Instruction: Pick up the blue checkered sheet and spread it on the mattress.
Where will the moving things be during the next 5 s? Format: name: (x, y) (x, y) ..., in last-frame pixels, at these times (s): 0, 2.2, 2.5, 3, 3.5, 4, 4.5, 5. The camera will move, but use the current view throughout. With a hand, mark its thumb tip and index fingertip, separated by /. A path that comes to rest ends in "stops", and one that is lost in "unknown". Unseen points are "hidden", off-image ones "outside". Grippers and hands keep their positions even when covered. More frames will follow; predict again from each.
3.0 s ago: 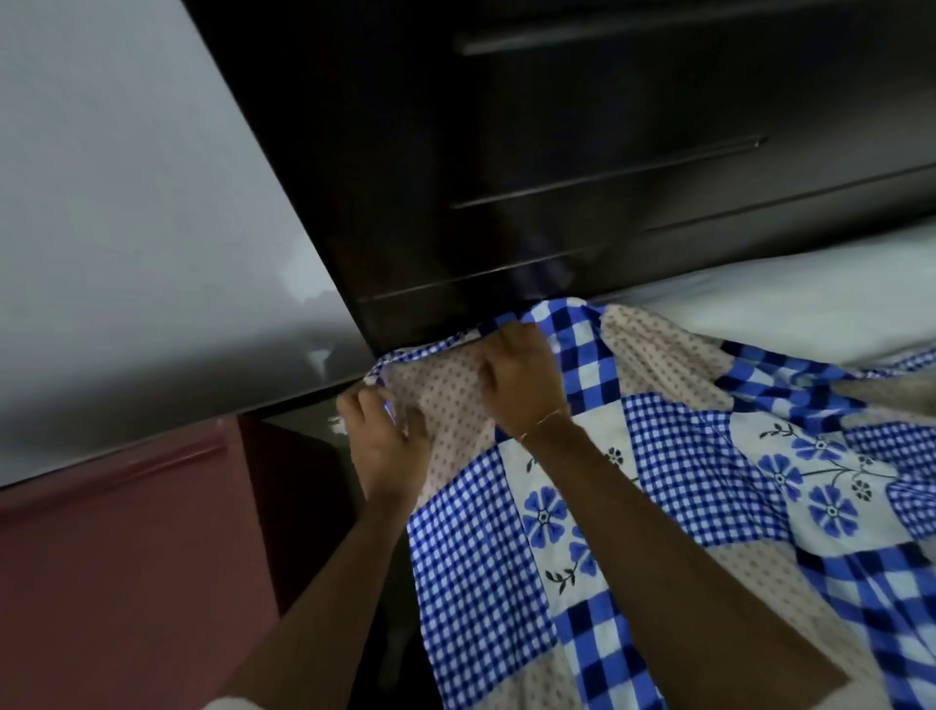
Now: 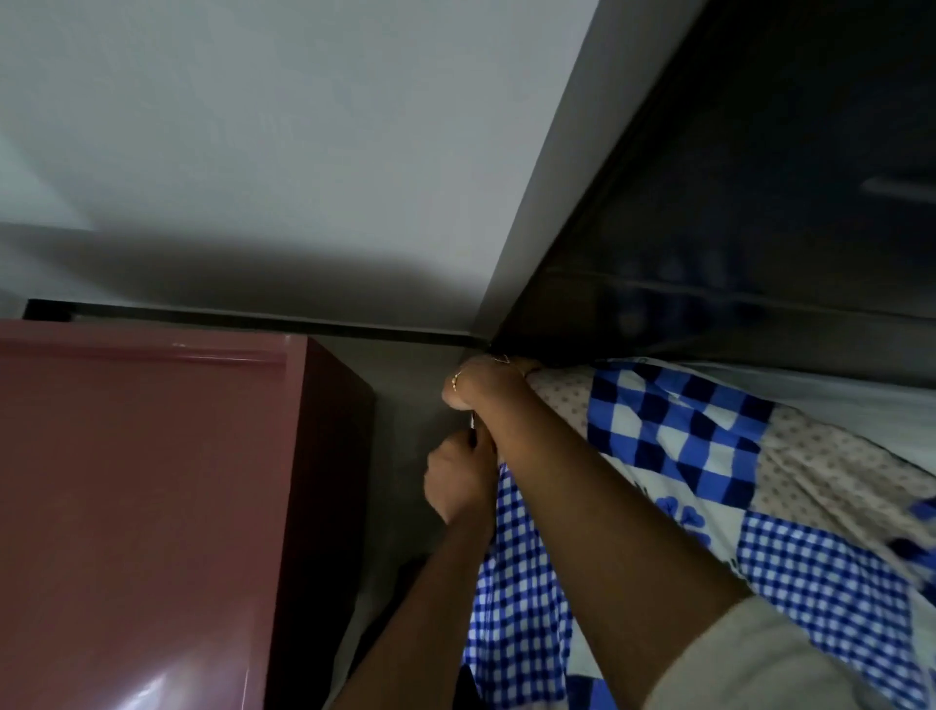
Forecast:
blue checkered patchwork sheet: (760, 527) (766, 554) (753, 561) outside outside outside hidden hidden
left hand: (466, 434)/(481, 449) (496, 528)/(487, 522) (473, 507)/(466, 500) (479, 481)/(470, 485) outside outside outside outside
right hand: (462, 379)/(467, 377) (493, 491)/(473, 425) (461, 487)/(482, 435) (497, 456)/(513, 439) outside outside outside outside

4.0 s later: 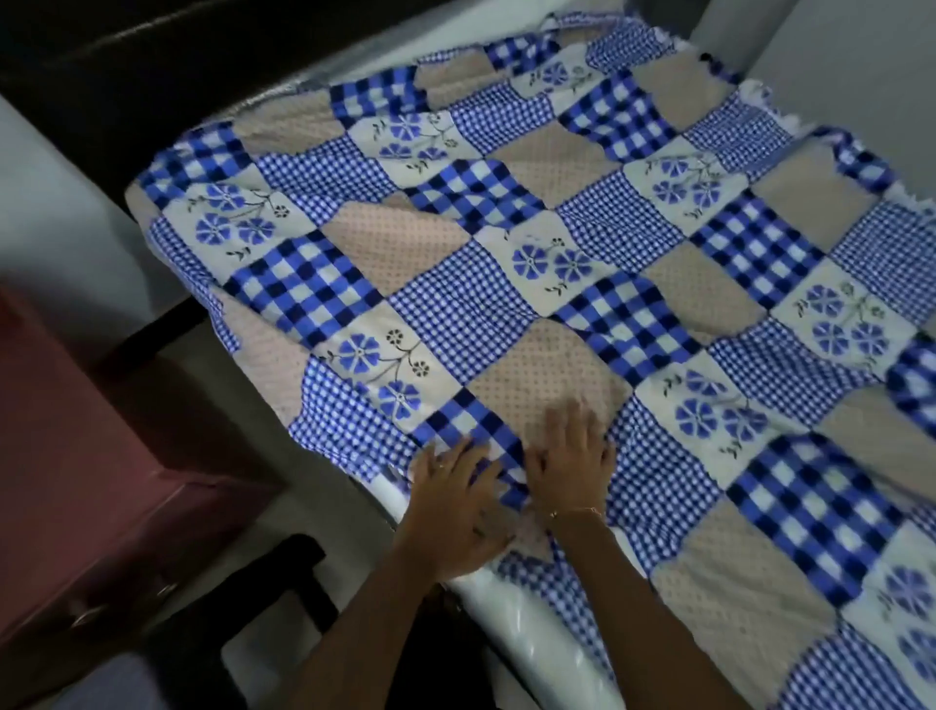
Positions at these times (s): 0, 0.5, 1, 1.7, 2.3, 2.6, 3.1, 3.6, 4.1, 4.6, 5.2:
blue checkered patchwork sheet: (629, 337) (691, 373) (727, 446) (710, 453) (683, 426) (693, 433) (828, 528) outside outside outside outside
left hand: (516, 529)/(498, 464) (564, 581)/(551, 581) outside/(538, 694) outside (714, 654)/(695, 570) (755, 704)/(744, 655) outside outside outside outside outside
right hand: (526, 442)/(550, 422) (604, 639)/(625, 592) outside outside (758, 659)/(780, 614) (885, 696)/(858, 675) outside outside outside outside outside

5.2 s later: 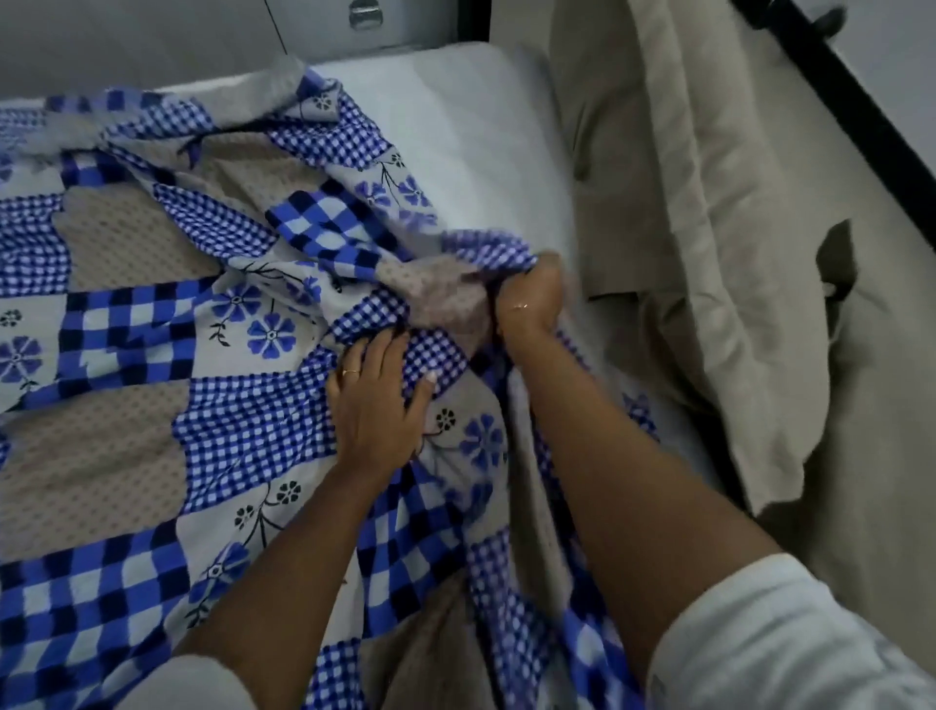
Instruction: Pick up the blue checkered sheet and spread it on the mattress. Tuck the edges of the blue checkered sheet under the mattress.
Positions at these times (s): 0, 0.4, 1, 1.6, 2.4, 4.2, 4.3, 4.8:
blue checkered patchwork sheet: (249, 395) (285, 375) (335, 417) outside stops
khaki-brown pillow: (877, 476) (877, 476) (877, 476) outside outside hidden hidden (355, 552)
left hand: (431, 369)/(400, 340) (525, 410)/(511, 333) (632, 490)/(604, 427) (789, 639)/(716, 611) outside unknown
right hand: (524, 278)/(519, 266) (479, 261)/(490, 220) (595, 424)/(584, 438) outside/(922, 649) outside unknown

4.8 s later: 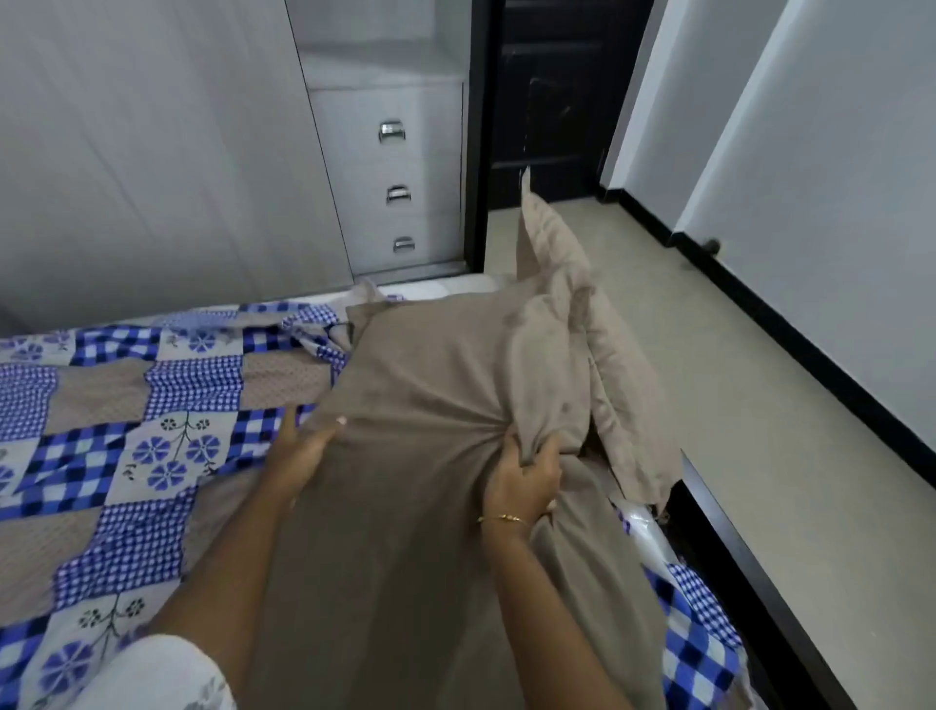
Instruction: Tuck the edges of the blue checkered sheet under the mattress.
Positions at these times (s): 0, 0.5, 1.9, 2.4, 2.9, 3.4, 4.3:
blue checkered patchwork sheet: (154, 468) (231, 506) outside outside outside outside outside
khaki-brown pillow: (439, 505) (450, 536) (533, 693) stops
left hand: (344, 415)/(306, 407) (607, 605)/(593, 577) outside/(727, 653) outside outside outside outside
right hand: (516, 428)/(526, 442) (662, 604)/(674, 581) (712, 595)/(703, 577) (735, 642)/(729, 622) outside outside outside

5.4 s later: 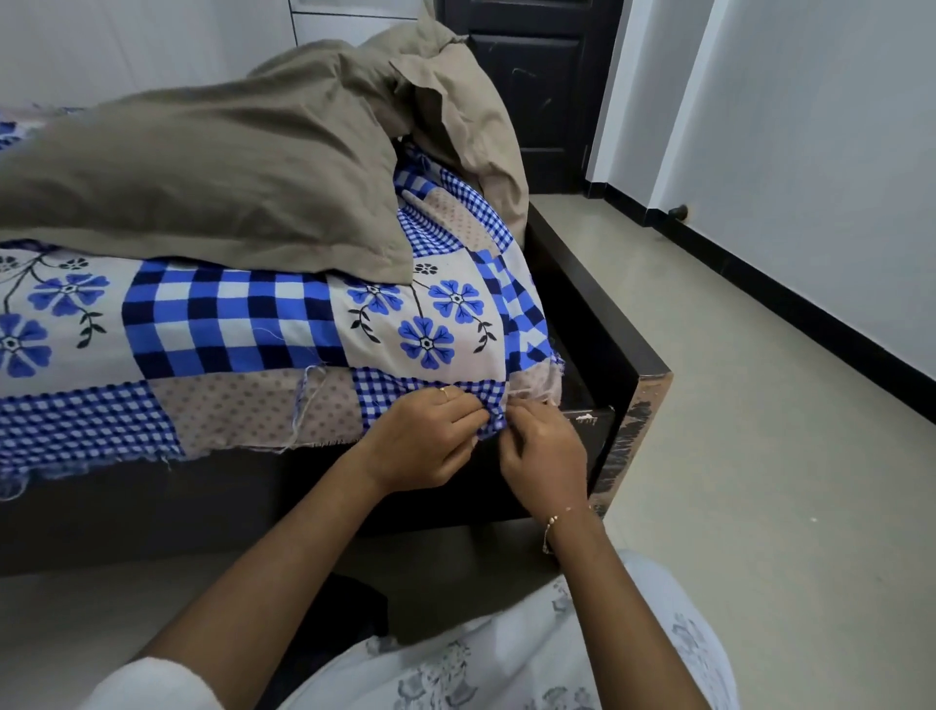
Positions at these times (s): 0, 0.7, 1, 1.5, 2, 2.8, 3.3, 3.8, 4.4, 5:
blue checkered patchwork sheet: (256, 344) (244, 340) (247, 343) (250, 343) (225, 347) (233, 347) (233, 340) (233, 348) (262, 350) (272, 348)
left hand: (474, 433)/(476, 423) (498, 459)/(463, 383) (463, 457)/(446, 392) (451, 453)/(442, 383) (346, 422)/(339, 422) (376, 461)/(369, 418) (400, 451)/(374, 412) (399, 445)/(369, 414) (451, 425)/(452, 413) (472, 442)/(461, 397)
right hand: (503, 421)/(499, 426) (473, 404)/(471, 402) (454, 417)/(459, 397) (482, 409)/(488, 419) (403, 410)/(407, 419) (380, 446)/(410, 429) (366, 423)/(395, 415) (482, 419)/(477, 399) (504, 412)/(504, 408) (456, 404)/(476, 419)

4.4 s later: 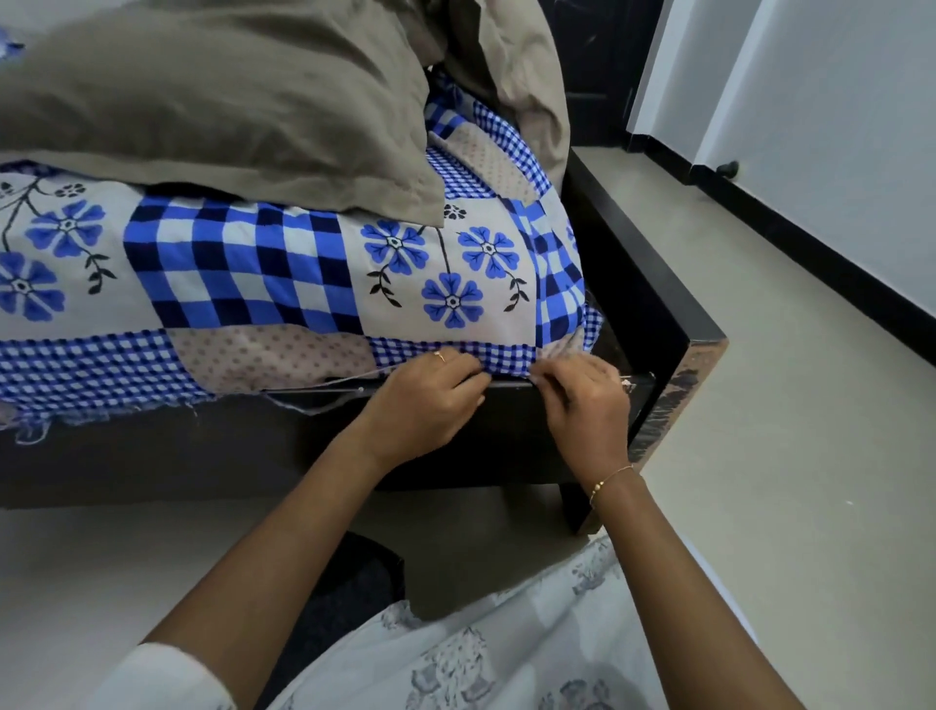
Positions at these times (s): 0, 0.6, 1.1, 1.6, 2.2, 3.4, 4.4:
blue checkered patchwork sheet: (278, 293) (289, 291) (299, 296) (289, 276) (433, 328) (454, 345) (456, 348)
left hand: (478, 384)/(479, 372) (499, 404)/(489, 355) (494, 348)/(492, 361) (552, 329)/(565, 284) (545, 265)/(539, 265) (515, 272)/(510, 265) (539, 294)/(530, 289)
right hand: (535, 373)/(535, 369) (483, 362)/(503, 379) (581, 322)/(578, 321) (566, 274)/(513, 290) (526, 279)/(514, 300) (542, 256)/(537, 266) (561, 252)/(542, 274)

